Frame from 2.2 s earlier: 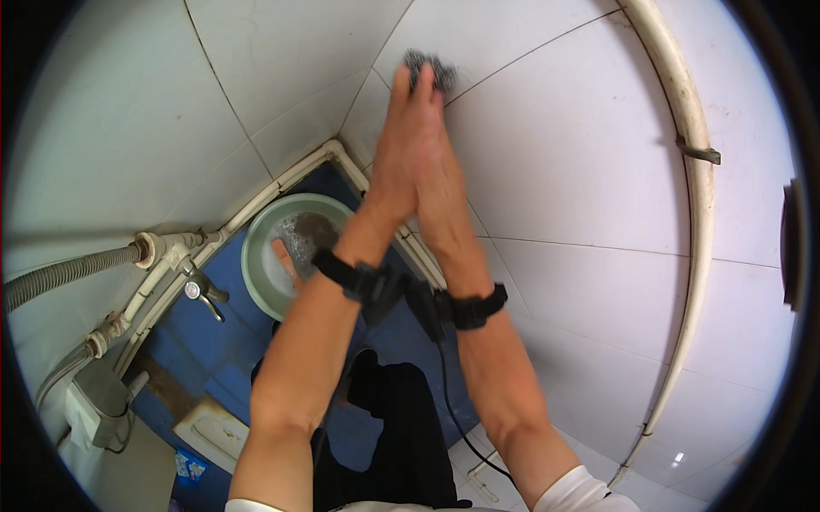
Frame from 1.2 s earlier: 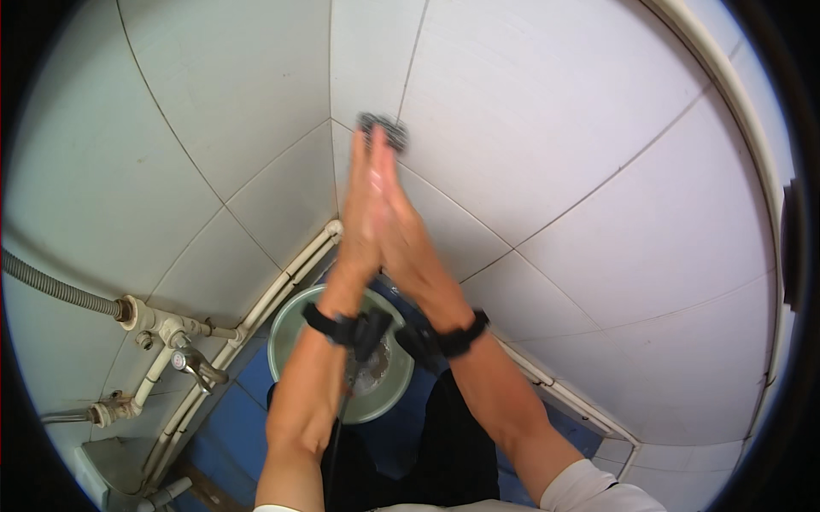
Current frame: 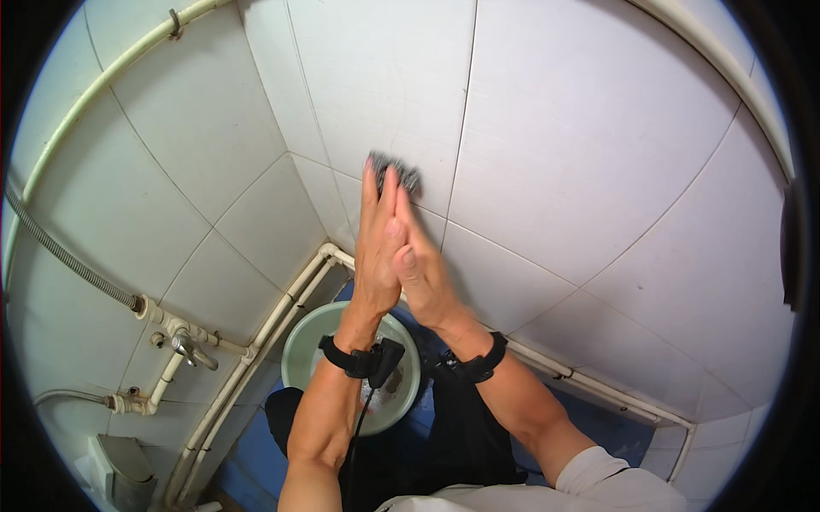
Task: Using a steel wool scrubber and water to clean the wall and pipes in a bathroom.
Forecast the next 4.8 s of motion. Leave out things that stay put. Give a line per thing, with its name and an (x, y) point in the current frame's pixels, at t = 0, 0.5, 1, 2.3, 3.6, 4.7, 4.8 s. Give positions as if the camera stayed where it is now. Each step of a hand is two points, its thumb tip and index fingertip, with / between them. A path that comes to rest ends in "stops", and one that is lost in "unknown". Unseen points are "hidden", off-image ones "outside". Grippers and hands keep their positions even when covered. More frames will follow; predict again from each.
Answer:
steel wool scrubber: (396, 175) (452, 134) (594, 100) outside (654, 281) (361, 307) (359, 313)
left hand: (397, 211)/(392, 168) (462, 215)/(445, 149) (626, 233)/(604, 113) (370, 44)/(351, 3) (666, 372)/(660, 293) (337, 301)/(350, 303) (336, 312)/(342, 316)
right hand: (408, 251)/(410, 182) (477, 266)/(461, 174) (666, 308)/(590, 154) outside/(361, 9) (682, 390)/(653, 302) (358, 313)/(351, 284) (353, 321)/(346, 295)

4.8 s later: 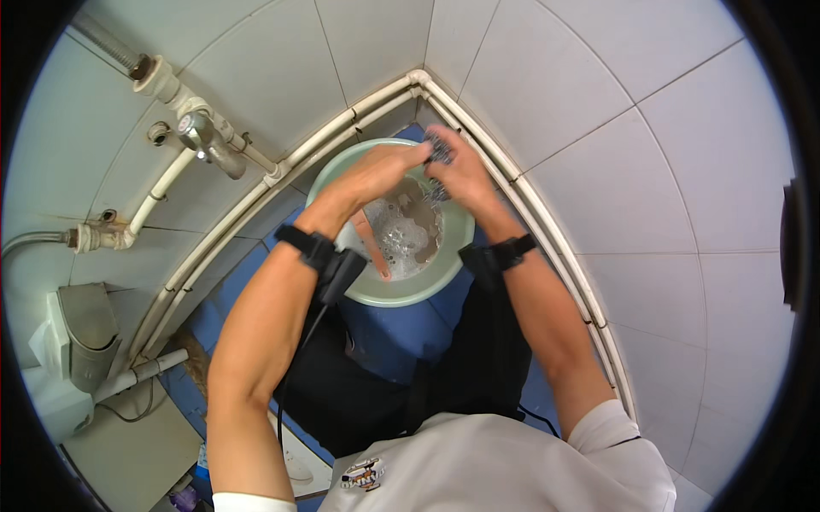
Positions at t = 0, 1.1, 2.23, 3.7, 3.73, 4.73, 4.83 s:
steel wool scrubber: (438, 160) hidden outside hidden hidden hidden hidden
left hand: (427, 146)/(420, 156) (377, 255)/(369, 236) (457, 148)/(450, 134) (315, 30)/(312, 16) (306, 28)/(298, 14) (159, 11)/(154, 9) (165, 10)/(159, 7)
right hand: (429, 166)/(428, 134) (399, 225)/(396, 213) outside unknown

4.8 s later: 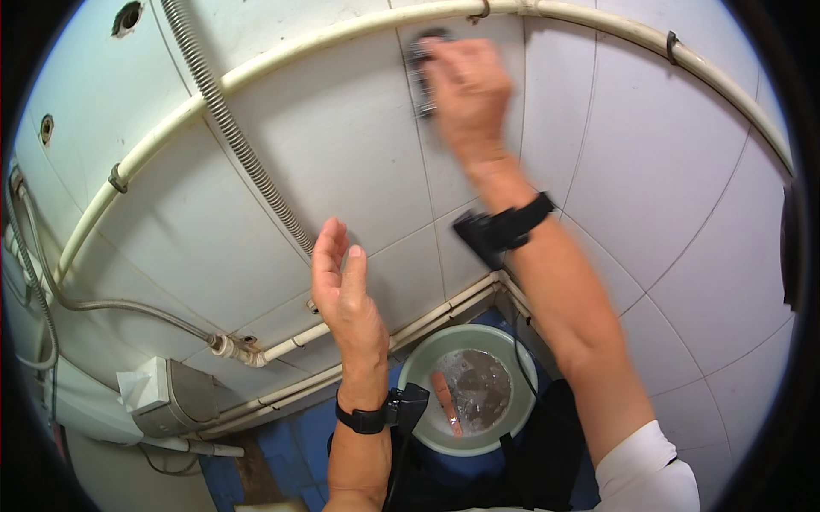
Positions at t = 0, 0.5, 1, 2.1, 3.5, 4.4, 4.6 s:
steel wool scrubber: (428, 67) (427, 60) (414, 90) (284, 140) (352, 117) (401, 105) (401, 200)
left hand: (352, 246)/(331, 222) (332, 241)/(332, 222) (297, 248)/(334, 220) (284, 250)/(333, 217) (319, 254)/(365, 241) (383, 246)/(370, 233) (368, 248)/(361, 234)
right hand: (427, 62)/(421, 49) (426, 59)/(420, 40) (425, 82)/(415, 71) (307, 144)/(288, 132) (362, 136)/(351, 123) (410, 129)/(393, 111) (407, 189)/(398, 181)

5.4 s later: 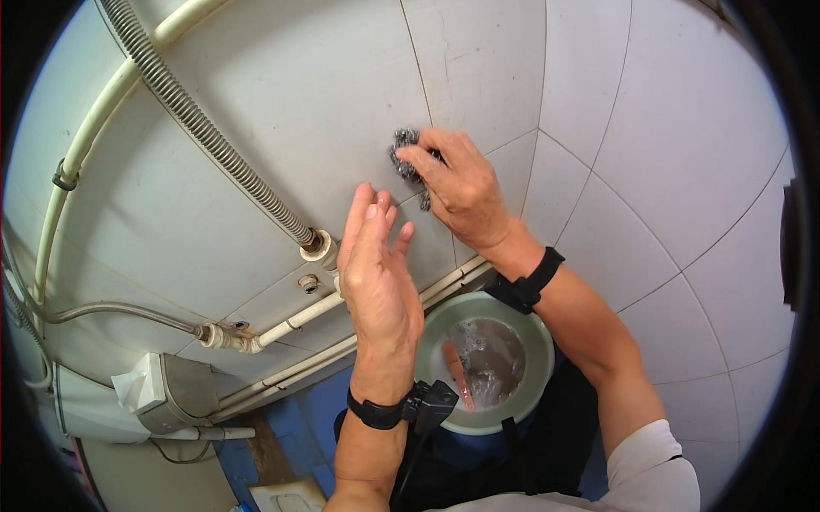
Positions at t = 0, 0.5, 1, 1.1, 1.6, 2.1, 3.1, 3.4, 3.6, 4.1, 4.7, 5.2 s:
steel wool scrubber: (411, 159) (390, 96) (412, 170) (396, 133) (379, 106) (366, 80) (430, 25) outside (474, 101) (484, 122) (499, 39) outside
left hand: (365, 207)/(370, 189) (377, 205)/(379, 188) (375, 204)/(381, 190) (376, 205)/(386, 192) (326, 234)/(355, 215) (320, 237)/(354, 221) (370, 200)/(393, 187) (361, 168)/(357, 147) (379, 88)/(365, 79) (417, 50)/(416, 51) (434, 51)/(430, 53) (445, 60)/(441, 61)
right hand: (422, 151)/(405, 136) (420, 124)/(398, 105) (419, 166)/(403, 150) (416, 144)/(401, 127) (391, 131)/(381, 117) (375, 109)/(365, 92) (443, 27)/(435, 4) outside (474, 88)/(469, 68) (487, 109)/(490, 89) (506, 49)/(504, 28) (526, 0)/outside

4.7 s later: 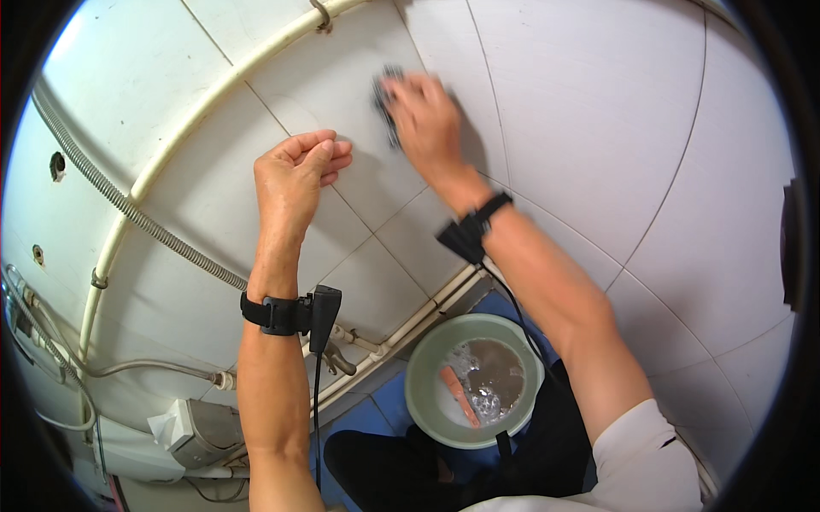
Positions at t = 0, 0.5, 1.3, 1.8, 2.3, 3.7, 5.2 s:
steel wool scrubber: (388, 100) (384, 35) (452, 182) (445, 195) (438, 211) (337, 201) (304, 276)
left hand: (327, 138)/(332, 135) (340, 142)/(344, 139) (444, 276)/(447, 272) (455, 276)/(457, 271) (435, 286)/(434, 278) (378, 304)/(395, 292) (366, 338)/(383, 331)
right hand: (398, 105)/(389, 89) (402, 52)/(390, 32) (452, 166)/(453, 153) (446, 174)/(454, 173) (437, 189)/(445, 187) (346, 195)/(355, 192) (319, 280)/(314, 279)

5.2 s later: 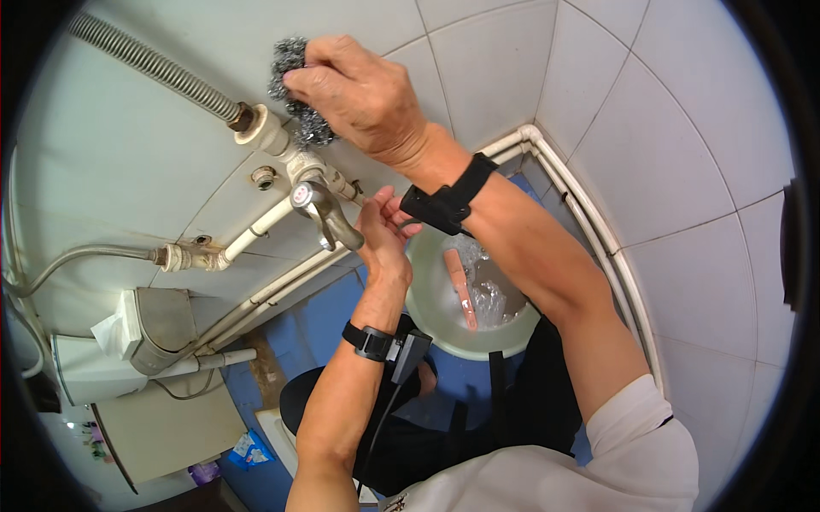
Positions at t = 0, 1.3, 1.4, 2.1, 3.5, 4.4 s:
steel wool scrubber: (297, 87) (428, 149) (420, 146) (361, 148) (367, 176) (411, 163)
left hand: (369, 200)/(392, 193) (416, 161)/(439, 166) (416, 160)/(439, 165) (370, 168)/(389, 145) (385, 193)/(399, 181) (399, 185)/(427, 179)
right hand: (321, 98)/(314, 93) (428, 147)/(428, 138) (426, 147)/(427, 139) (377, 162)/(362, 153) (388, 194)/(377, 188) (422, 174)/(414, 167)

